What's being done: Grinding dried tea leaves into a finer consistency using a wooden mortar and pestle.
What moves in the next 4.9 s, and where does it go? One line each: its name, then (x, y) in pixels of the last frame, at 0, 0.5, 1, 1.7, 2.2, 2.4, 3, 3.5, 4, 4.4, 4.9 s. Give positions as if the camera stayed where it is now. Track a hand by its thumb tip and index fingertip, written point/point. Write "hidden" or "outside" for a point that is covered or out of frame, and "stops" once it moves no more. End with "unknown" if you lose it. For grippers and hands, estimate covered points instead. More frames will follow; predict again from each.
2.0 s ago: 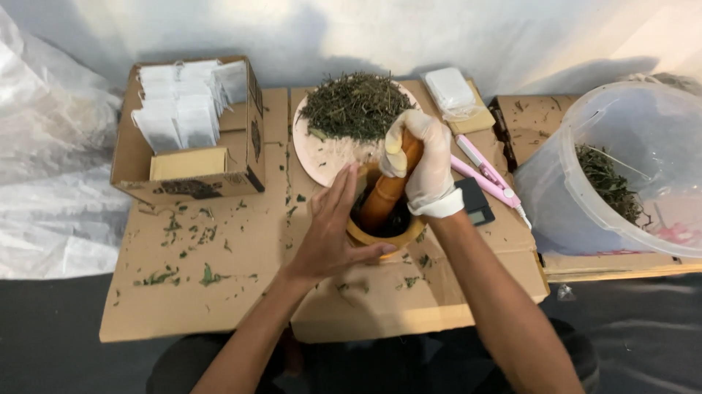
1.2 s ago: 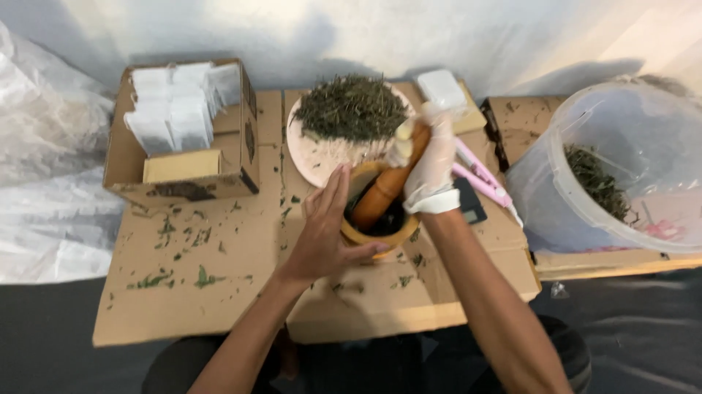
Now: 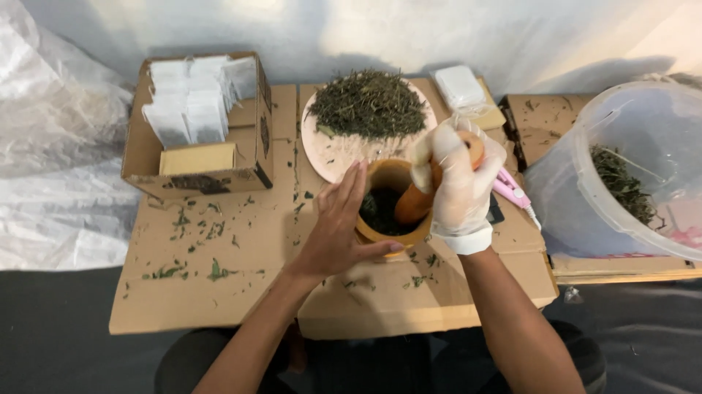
wooden pestle: (437, 182) (414, 167) (401, 169) (400, 176) (423, 186) (423, 185) (419, 185) (407, 178) (415, 169) (405, 184) (394, 176)
right hand: (436, 131)/(420, 157) (421, 97)/(406, 124) (401, 81)/(387, 113) (418, 94)/(398, 124) (413, 142)/(401, 162) (440, 132)/(415, 158) (405, 140)/(398, 171) (441, 113)/(413, 138) (395, 106)/(391, 132) (407, 134)/(391, 164) (398, 115)/(381, 141)

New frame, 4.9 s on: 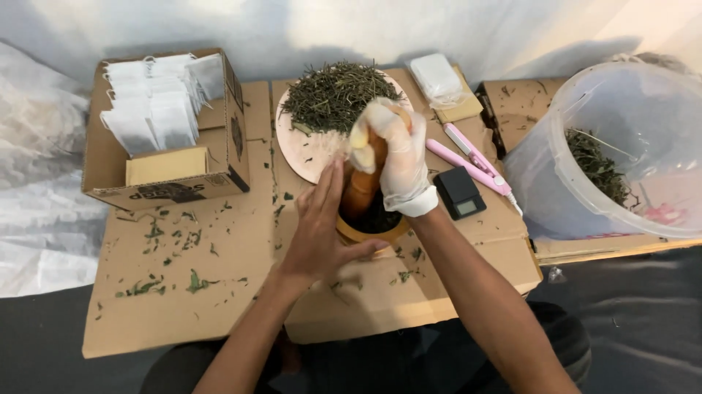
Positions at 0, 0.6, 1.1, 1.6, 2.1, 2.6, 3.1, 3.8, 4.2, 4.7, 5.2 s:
wooden pestle: (370, 172) (346, 190) (383, 172) (402, 175) (399, 179) (379, 163) (394, 178) (403, 185) (395, 165) (408, 173) (410, 168)
left hand: (392, 250)/(342, 162) (384, 255)/(360, 197) (392, 255)/(343, 163) stops
right hand: (369, 108)/(354, 137) (294, 203)/(310, 207) (365, 126)/(367, 157) (396, 131)/(384, 140) (419, 99)/(396, 135) (391, 84)/(370, 115) (380, 120)/(370, 146) (420, 109)/(392, 142) (426, 104)/(391, 124) (420, 102)/(412, 118) (395, 127)/(399, 105)

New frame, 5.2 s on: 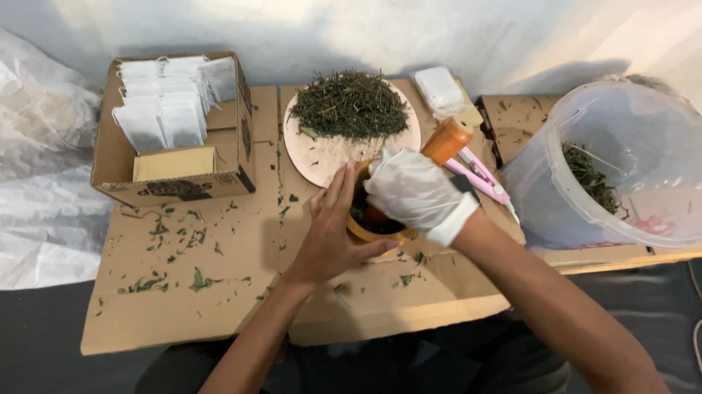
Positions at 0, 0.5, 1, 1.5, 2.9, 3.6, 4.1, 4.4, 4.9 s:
wooden pestle: (422, 170) (422, 170) (422, 170) (422, 170) (422, 170) (394, 164) (413, 168) (389, 175) (390, 169)
right hand: (405, 132)/(409, 112) (348, 156)/(357, 144) (345, 172)/(361, 165) (349, 195)/(358, 194) (494, 111)/(439, 113) (419, 85)/(405, 113) (395, 105)/(388, 142) (398, 108)/(387, 134) (390, 100)/(377, 136)

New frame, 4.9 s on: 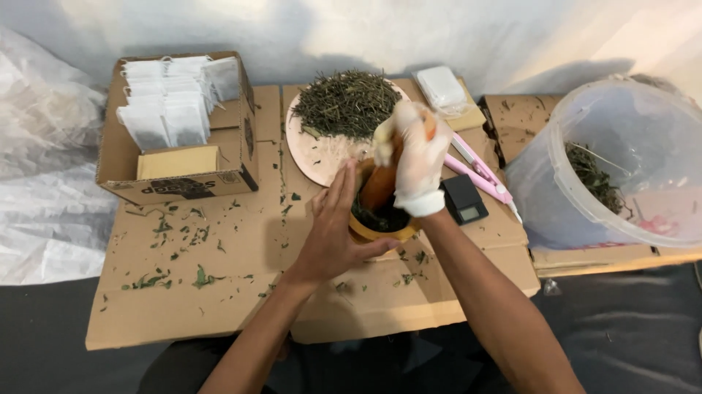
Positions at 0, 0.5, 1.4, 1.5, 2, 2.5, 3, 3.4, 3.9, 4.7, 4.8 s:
wooden pestle: (393, 167) (401, 175) (405, 177) (403, 180) (439, 165) (404, 189) (396, 186) (394, 185) (390, 175) (412, 168) (410, 174)
left hand: (402, 247)/(353, 163) (404, 251)/(354, 162) (414, 242)/(354, 172) (407, 253)/(361, 162) (407, 252)/(378, 159) (388, 256)/(378, 159) (397, 252)/(374, 155) (391, 253)/(373, 157) (393, 254)/(375, 157) (390, 253)/(372, 154) (390, 253)/(371, 153)
right hand: (392, 99)/(379, 135) (353, 150)/(363, 166) (404, 120)/(390, 154) (407, 115)/(387, 147) (474, 85)/(438, 124) (404, 127)/(390, 165) (384, 123)/(379, 150) (368, 140)/(366, 166) (368, 125)/(367, 153) (410, 102)/(396, 134) (433, 101)/(406, 132)

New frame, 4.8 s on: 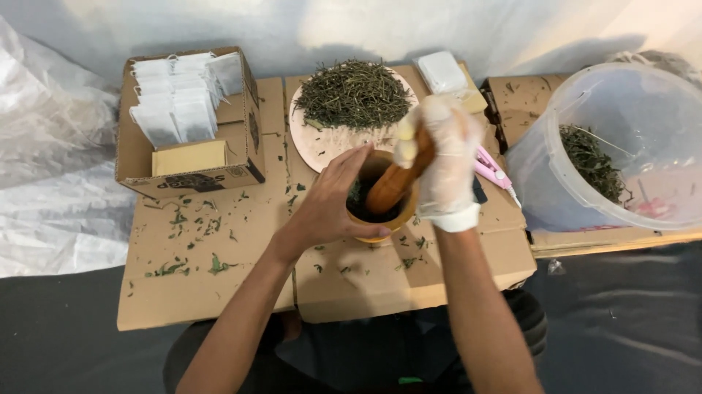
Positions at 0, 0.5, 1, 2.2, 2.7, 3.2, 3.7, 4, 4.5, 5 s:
wooden pestle: (405, 169) (384, 175) (411, 168) (399, 171) (398, 168) (402, 169) (381, 181) (389, 162) (395, 165) (388, 182)
right hand: (426, 99)/(402, 128) (389, 112)/(370, 141) (428, 105)/(416, 117) (383, 126)/(378, 149) (425, 114)/(410, 133) (387, 120)/(382, 149) (352, 145)/(362, 179) (384, 100)/(373, 133) (373, 113)/(374, 139) (357, 158)/(366, 162)

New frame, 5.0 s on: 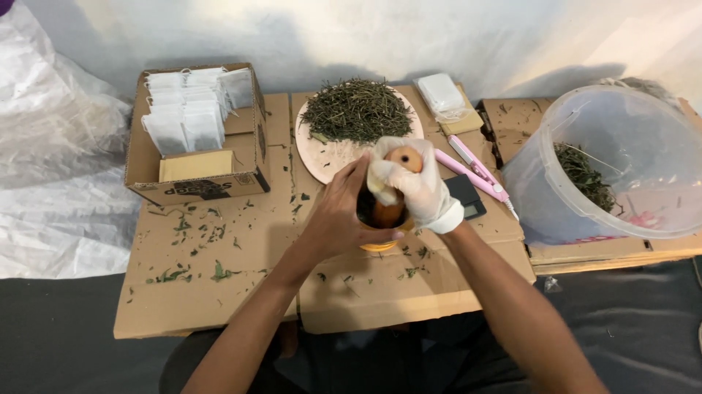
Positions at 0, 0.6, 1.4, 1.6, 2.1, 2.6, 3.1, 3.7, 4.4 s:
wooden pestle: (394, 188) (414, 184) (401, 187) (388, 163) (415, 170) (412, 190) (402, 195) (405, 187) (420, 174)
left hand: (403, 245)/(367, 154) (405, 243)/(367, 152) (407, 247)/(368, 155) (403, 219)/(363, 161) (397, 244)/(378, 166) (396, 261)/(382, 167) (402, 249)/(376, 165) (409, 245)/(373, 167) (408, 237)/(367, 182)
right hand: (364, 164)/(373, 169) (410, 144)/(408, 166) (370, 149)/(375, 161) (376, 119)/(371, 129) (411, 116)/(406, 132) (388, 148)/(389, 162) (375, 156)/(386, 167) (393, 136)/(390, 160) (411, 127)/(411, 144)

